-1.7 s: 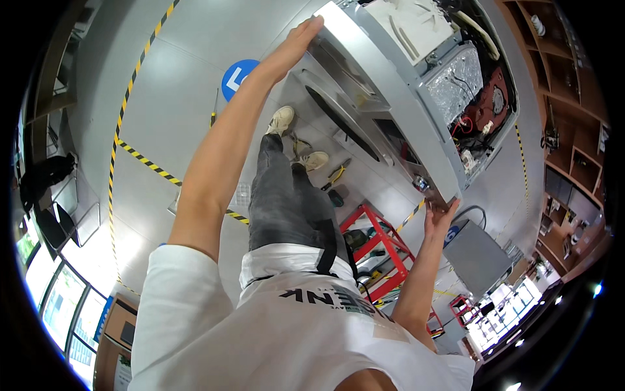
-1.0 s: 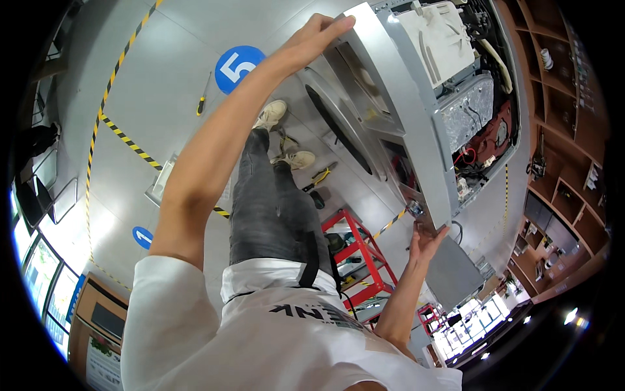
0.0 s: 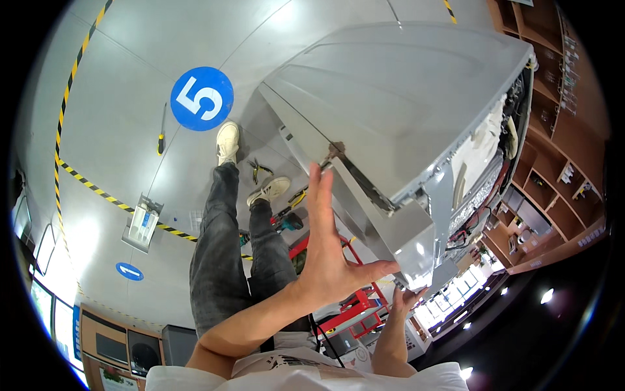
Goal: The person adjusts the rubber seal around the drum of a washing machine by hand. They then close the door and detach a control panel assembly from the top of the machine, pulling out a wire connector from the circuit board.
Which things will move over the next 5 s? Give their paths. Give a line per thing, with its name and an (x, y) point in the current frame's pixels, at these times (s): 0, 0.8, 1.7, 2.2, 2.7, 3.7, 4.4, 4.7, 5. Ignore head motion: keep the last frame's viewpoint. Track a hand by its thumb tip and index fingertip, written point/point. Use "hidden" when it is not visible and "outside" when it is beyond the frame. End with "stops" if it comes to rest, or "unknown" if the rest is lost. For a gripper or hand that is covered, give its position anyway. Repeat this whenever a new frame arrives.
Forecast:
silver control panel assembly: (412, 249) (410, 273) (346, 276) (346, 275) (366, 258) (403, 269) (394, 263) (393, 259) (392, 252)
left hand: (388, 260)/(322, 171) (327, 188)/(318, 177) (315, 189)/(299, 151) (391, 269)/(319, 152) (400, 212)/(348, 129) (356, 152)/(338, 98) (338, 128)/(327, 91) (323, 119)/(316, 82) (333, 114)/(314, 68)
right hand: (428, 288)/(421, 276) (425, 291)/(418, 281) (416, 296)/(414, 284) (413, 295)/(412, 282) (417, 289)/(413, 277) (418, 283)/(413, 272) (415, 279)/(410, 269) (416, 278)/(413, 267) (414, 274)/(413, 264)

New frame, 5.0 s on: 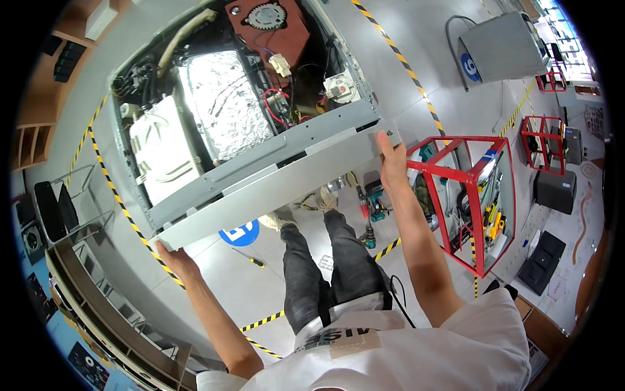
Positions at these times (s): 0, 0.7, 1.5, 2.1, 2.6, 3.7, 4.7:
silver control panel assembly: (288, 184) (278, 195) (285, 209) (279, 203) (277, 208) stops
white wire connector: (279, 65) (279, 65) (279, 65) (274, 75) (283, 89) hidden hidden
thin black forked wire: (229, 89) (229, 89) (229, 89) (229, 89) (229, 89) (237, 103) (228, 96)
left hand: (155, 244)/(157, 230) (151, 240)/(166, 233) (162, 250)/(172, 243) stops
right hand: (381, 134)/(381, 123) (377, 138)/(374, 129) (395, 138)/(400, 125) (283, 84)/(277, 68) (287, 97)/(288, 86) (258, 99)/(275, 76) (254, 75)/(246, 72)

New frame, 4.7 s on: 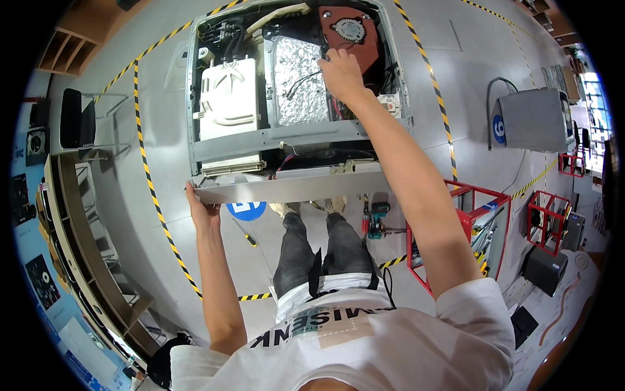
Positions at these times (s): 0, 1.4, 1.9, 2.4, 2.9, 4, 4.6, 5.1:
silver control panel assembly: (303, 187) (304, 188) (304, 187) (304, 186) (304, 186) (310, 175) (310, 181) (310, 186)
left hand: (187, 182)/(197, 182) (187, 182)/(198, 181) (186, 182)/(197, 181) (186, 182)/(197, 182) (186, 182)/(196, 181) (183, 166)/(199, 164) (180, 170)/(195, 164) (184, 185)/(194, 182)
right hand: (328, 71)/(323, 66) (356, 85)/(358, 78) (346, 88)/(347, 86) (343, 87)/(344, 79) (342, 91)/(347, 80) (424, 128)/(431, 125) (417, 172)/(399, 169) (415, 171)/(397, 167)

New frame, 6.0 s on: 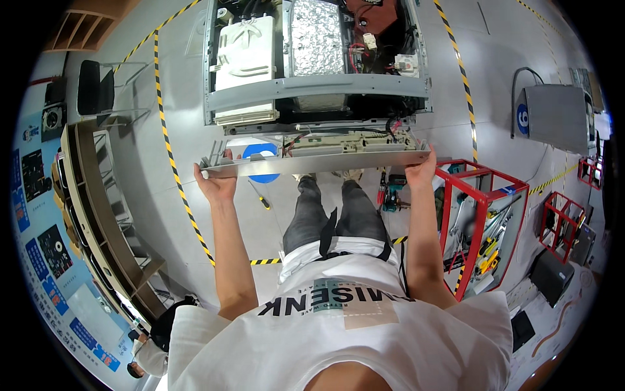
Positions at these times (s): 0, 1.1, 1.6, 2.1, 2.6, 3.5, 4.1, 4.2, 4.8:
silver control panel assembly: (317, 158) (331, 156) (329, 162) (327, 157) (323, 151) (338, 162) (347, 163) (347, 162) (352, 160)
left hand: (193, 164)/(211, 151) (210, 180)/(227, 163) (217, 184)/(228, 172) (210, 178)/(218, 167) (211, 182)/(227, 164) (248, 200)/(257, 190) (258, 202)/(273, 196) (260, 202)/(275, 196) (274, 174)/(267, 179)

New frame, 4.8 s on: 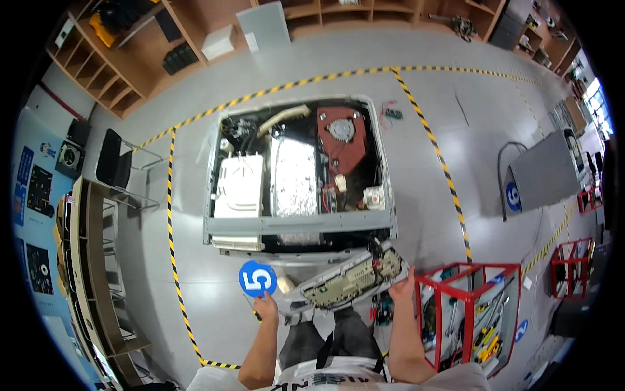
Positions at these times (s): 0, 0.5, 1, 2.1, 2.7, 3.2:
silver control panel assembly: (337, 284) (342, 287) (298, 287) (315, 235) (300, 224) (303, 208)
left hand: (266, 292)/(260, 296) (314, 293)/(300, 283) (279, 271)/(267, 264) (276, 219)/(271, 228) (251, 181)/(242, 193) (265, 168)/(257, 178)
right hand: (413, 266)/(399, 258) (414, 270)/(399, 264) (412, 270)/(392, 269) (410, 235)/(402, 249) (380, 212)/(398, 210) (378, 201)/(402, 208)

